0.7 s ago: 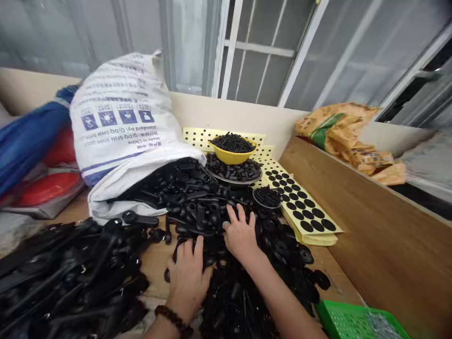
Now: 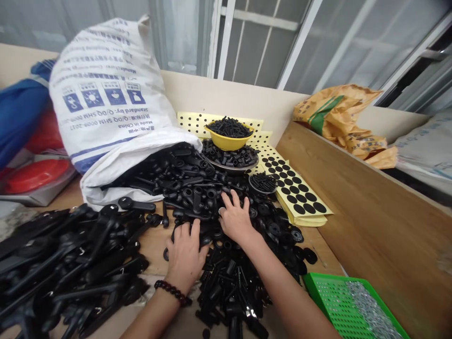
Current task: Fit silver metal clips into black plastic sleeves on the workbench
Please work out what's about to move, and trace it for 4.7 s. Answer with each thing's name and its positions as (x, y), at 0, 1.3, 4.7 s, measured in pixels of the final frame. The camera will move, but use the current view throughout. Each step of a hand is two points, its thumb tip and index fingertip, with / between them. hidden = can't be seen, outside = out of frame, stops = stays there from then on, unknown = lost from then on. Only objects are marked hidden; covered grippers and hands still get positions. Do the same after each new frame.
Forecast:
pile of black plastic arms: (196, 203) (196, 201) (183, 191)
left hand: (202, 240)/(197, 221) (214, 238)/(215, 223) (228, 157)/(225, 151)

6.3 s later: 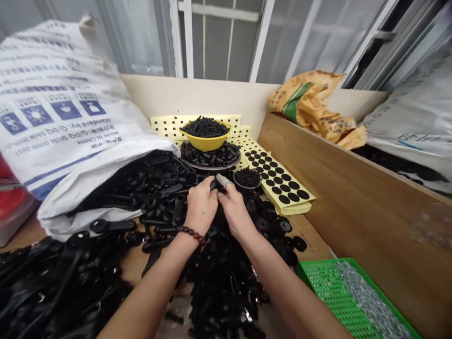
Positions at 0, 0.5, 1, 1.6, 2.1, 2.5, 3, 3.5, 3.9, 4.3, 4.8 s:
handful of black plastic sleeves: (217, 186) (208, 267) hidden hidden hidden hidden hidden hidden hidden hidden hidden
handful of black plastic sleeves: hidden hidden hidden hidden hidden (216, 157) (219, 157) (223, 155) (219, 191) (219, 280) (217, 251)
left hand: (213, 189)/(216, 177) (209, 272)/(214, 250) unknown
right hand: (220, 193)/(215, 177) (219, 274)/(203, 249) (227, 197)/(219, 194) (226, 151)/(228, 148) (219, 153)/(221, 153) (217, 150)/(216, 153) (219, 146)/(219, 149) (230, 142)/(221, 150) (228, 171)/(221, 181) (225, 255)/(217, 251) (218, 232)/(212, 232)

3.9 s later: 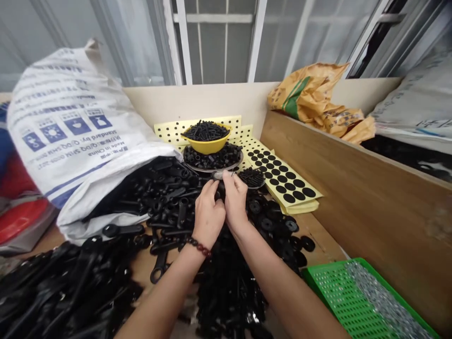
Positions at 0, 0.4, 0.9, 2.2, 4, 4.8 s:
handful of black plastic sleeves: (220, 192) (223, 280) (221, 252) hidden hidden hidden
handful of black plastic sleeves: hidden hidden hidden hidden (225, 174) (218, 260)
left hand: (216, 201)/(223, 179) (219, 290)/(225, 252) (215, 260)/(225, 232) (204, 161)/(198, 155) unknown
right hand: (227, 173)/(222, 183) (227, 255)/(219, 251) (220, 233)/(215, 233) (218, 159)/(222, 159) (233, 161)/(227, 168) (220, 250)/(214, 238)

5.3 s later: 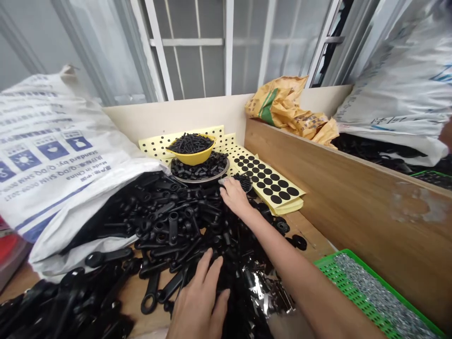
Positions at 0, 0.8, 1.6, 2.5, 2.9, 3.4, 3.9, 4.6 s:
left hand: (216, 288)/(221, 259) (219, 264)/(225, 244) (226, 239)/(228, 224) (217, 221)/(217, 212) (210, 179)/(209, 171) (217, 174)/(214, 164) (216, 173)/(212, 164) (213, 170)/(210, 158)
right hand: (223, 189)/(219, 184) (213, 181)/(216, 179) (197, 180)/(198, 181) (207, 179)/(207, 180) (203, 175)/(205, 177) (221, 160)/(224, 158) (219, 159)/(217, 161) (215, 158)/(213, 159)

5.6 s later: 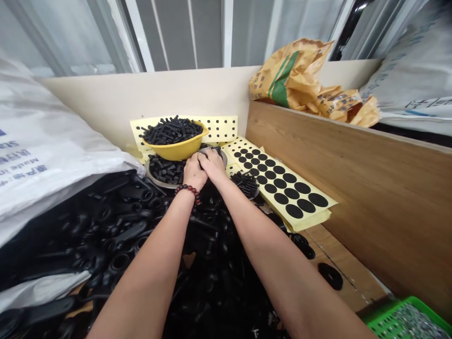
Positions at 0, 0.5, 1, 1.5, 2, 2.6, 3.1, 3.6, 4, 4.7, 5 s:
handful of black plastic sleeves: (201, 161) (203, 160) (219, 157) outside outside outside hidden hidden hidden hidden hidden
left hand: (206, 166)/(206, 156) (206, 166)/(206, 151) (216, 164)/(221, 146) outside/(251, 311) outside outside/(220, 307) outside (162, 322)/(173, 320) (147, 329)/(154, 301) unknown
right hand: (200, 153)/(198, 155) (206, 151)/(202, 153) (221, 145)/(212, 147) (254, 337)/(231, 310) outside (226, 315)/(207, 297) outside/(208, 336) outside outside unknown

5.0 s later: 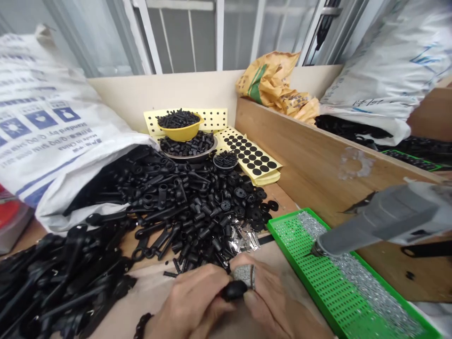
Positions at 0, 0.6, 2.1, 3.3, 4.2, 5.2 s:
black plastic sleeve piece: (233, 290) (227, 302) (242, 275) (243, 267) (242, 270) (238, 274)
left hand: (227, 295)/(235, 302) (232, 313)/(229, 323) (237, 280)/(242, 278) (243, 266)/(242, 262) (240, 271)/(243, 268) (236, 274)/(242, 270)
right hand: (245, 287)/(234, 295) (243, 312)/(231, 298) (257, 279)/(254, 290) (258, 275)/(249, 277) (257, 276)/(252, 287) (254, 279)/(249, 288)

